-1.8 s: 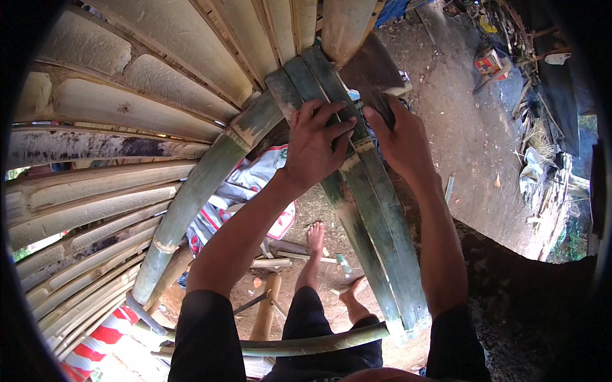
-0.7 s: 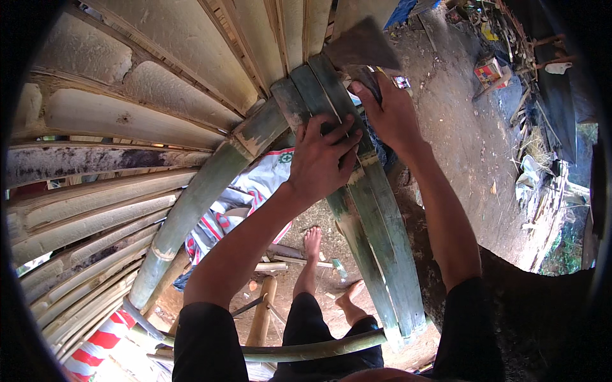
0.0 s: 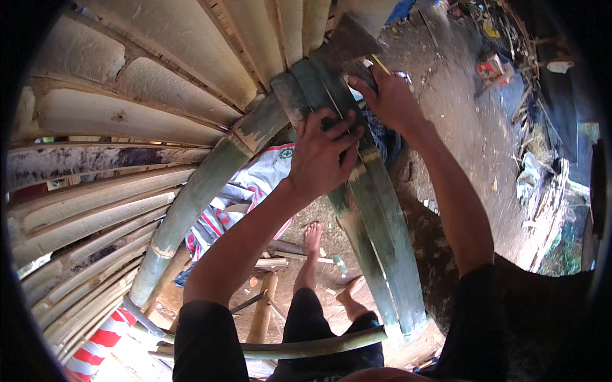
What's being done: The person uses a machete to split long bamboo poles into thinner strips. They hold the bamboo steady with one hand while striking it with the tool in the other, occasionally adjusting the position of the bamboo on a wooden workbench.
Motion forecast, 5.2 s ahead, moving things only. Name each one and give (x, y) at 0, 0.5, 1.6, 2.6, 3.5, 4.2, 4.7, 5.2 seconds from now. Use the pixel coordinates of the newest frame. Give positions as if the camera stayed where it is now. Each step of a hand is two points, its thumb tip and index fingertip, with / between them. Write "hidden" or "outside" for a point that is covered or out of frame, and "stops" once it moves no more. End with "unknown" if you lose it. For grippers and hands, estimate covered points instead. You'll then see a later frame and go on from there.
hatchet with wooden handle: (355, 65) (353, 68) (419, 172) (403, 374) (394, 352) (397, 340) (401, 340) (404, 348)
green bamboo strip with pale shaved end: (346, 211) (346, 211) (346, 211) (346, 211) (328, 204) (328, 193) stops
left hand: (353, 148)/(361, 133) (354, 147)/(360, 132) (350, 140)/(355, 127) (322, 370)/(322, 364) (333, 187)/(329, 169) (347, 157)/(350, 150) (340, 153)/(341, 145) (351, 164)/(351, 156)
right hand: (355, 82)/(371, 80) (351, 85)/(370, 82) (416, 167)/(404, 172) (399, 381)/(401, 380) (388, 358)/(388, 356) (392, 345)/(393, 346) (395, 345)/(395, 347) (399, 352)/(399, 354)

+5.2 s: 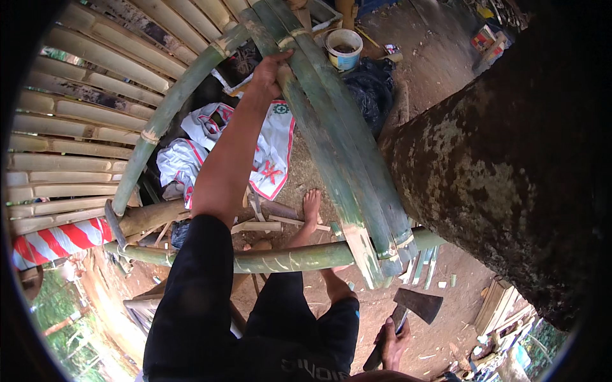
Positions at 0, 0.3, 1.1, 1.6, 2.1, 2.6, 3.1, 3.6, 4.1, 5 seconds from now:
hatchet with wooden handle: (399, 314) (396, 311) (381, 261) (307, 22) (286, 10) (286, 10) (325, 56) (412, 366) (420, 367) (407, 356)
green bamboo strip with pale shaved end: (312, 133) (314, 138) (328, 124) (320, 118) (318, 114) (312, 110) (323, 161) stops
left hand: (293, 49)/(300, 53) (297, 58)/(302, 58) (301, 62)/(307, 63) (289, 49)/(294, 51) (297, 51)/(295, 48) (296, 50)/(294, 48) (226, 164)/(227, 154) (267, 347)/(269, 344) (317, 321)/(323, 313) (306, 312)/(312, 304)
right hand: (391, 318)/(391, 323) (387, 315)/(387, 321) (361, 273)/(370, 263) (301, 38)/(313, 35) (288, 17)/(296, 3) (291, 17)/(296, 3) (296, 20)/(310, 29) outside/(415, 360) (413, 377)/(418, 367) (401, 366)/(405, 355)

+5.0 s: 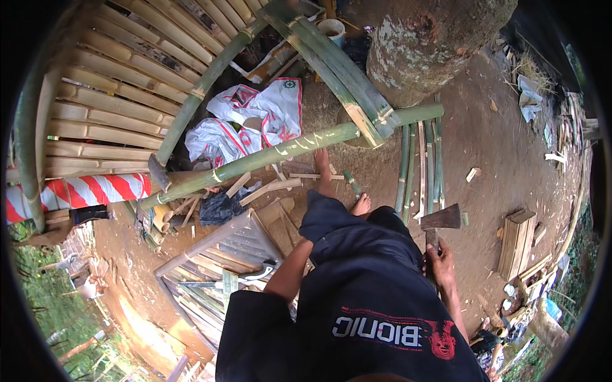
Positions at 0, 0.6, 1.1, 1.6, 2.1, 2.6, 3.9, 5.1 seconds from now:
hatchet with wooden handle: (431, 236) (430, 222) (430, 221) (429, 214) (429, 218) (433, 219) (433, 188) (309, 26)
left hand: (333, 223)/(337, 216) (326, 228)/(331, 222) (302, 250)/(304, 250) (309, 215)/(316, 204) outside (393, 228)/(395, 221) (382, 195)/(386, 193) (259, 13)/(263, 15)
right hand: (429, 245)/(430, 240) (428, 234)/(428, 230) (427, 232)/(431, 224) (427, 225)/(427, 222) (427, 228)/(427, 225) (429, 231)/(429, 226) (416, 206)/(418, 207) (299, 36)/(304, 39)

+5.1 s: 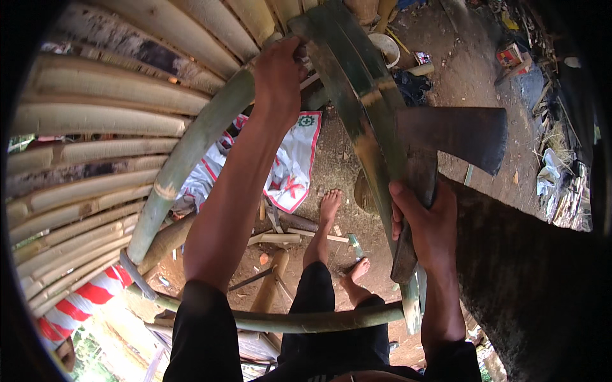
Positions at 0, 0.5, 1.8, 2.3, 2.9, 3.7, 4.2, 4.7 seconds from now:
hatchet with wooden handle: (422, 164) (413, 63) (370, 8) (352, 10) (351, 9) (397, 34) (367, 9) (360, 14)
left hand: (298, 42)/(307, 48) (318, 17)/(315, 15) (324, 22)/(320, 17) (321, 23)/(321, 19) (322, 22)/(323, 21) (351, 63)/(344, 42) (350, 66)/(342, 48) (345, 69)/(341, 51)
right hand: (394, 185)/(398, 189) (389, 82)/(394, 92) (369, 23)/(378, 12) (352, 22)/(363, 9) (353, 20)/(364, 6) (393, 47)/(403, 42) (367, 21)/(377, 12) (355, 25)/(364, 11)

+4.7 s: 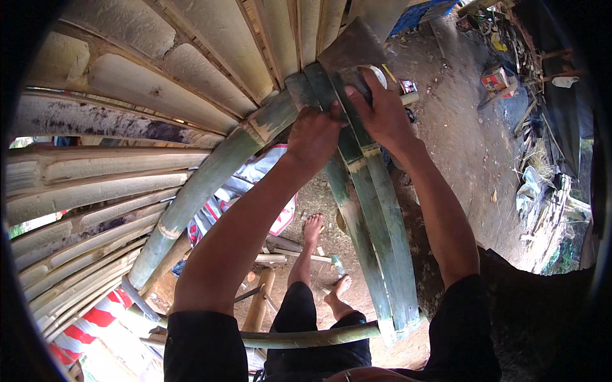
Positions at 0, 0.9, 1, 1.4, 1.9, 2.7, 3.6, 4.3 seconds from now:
hatchet with wooden handle: (355, 76) (346, 82) (341, 72) (360, 75) (356, 68) (347, 74) (390, 91) (413, 174)
left hand: (334, 127)/(332, 107) (340, 126)/(335, 105) (339, 125)/(334, 105) (341, 127)/(335, 106) (342, 124)/(334, 104) (347, 125)/(340, 103) (325, 129)/(316, 117) (314, 135)/(313, 143)
right hand: (349, 91)/(358, 72) (348, 88)/(356, 73) (346, 85)/(355, 69) (351, 86)/(358, 68) (347, 83)/(357, 66) (344, 88)/(354, 71) (374, 100)/(380, 104) (398, 188)/(401, 191)

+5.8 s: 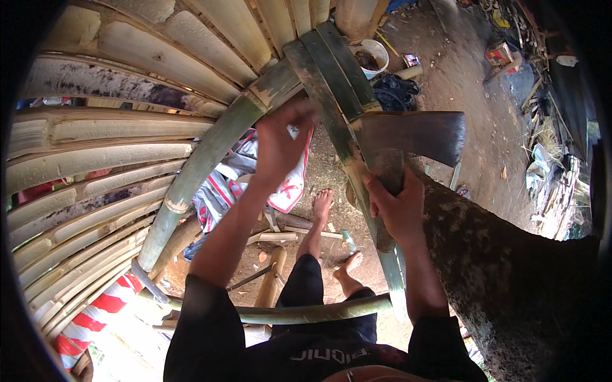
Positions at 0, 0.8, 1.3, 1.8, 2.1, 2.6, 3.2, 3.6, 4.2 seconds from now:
hatchet with wooden handle: (390, 164) (382, 142) (330, 52) (336, 48) (342, 59) (330, 54) (355, 66) (353, 59) (342, 52)
left hand: (313, 120)/(314, 112) (294, 54)/(293, 47) (296, 56)/(297, 48) (296, 61)/(290, 51) (335, 122)/(340, 120) (325, 123)/(332, 124) (337, 120)/(344, 123) stops
right hand: (367, 179)/(374, 172) (367, 152)/(376, 146) (325, 64)/(345, 56) (333, 70)/(349, 58) (335, 86)/(349, 66) (310, 74)/(329, 61) (341, 82)/(360, 68) (360, 64)/(355, 44) (338, 60)/(346, 43)

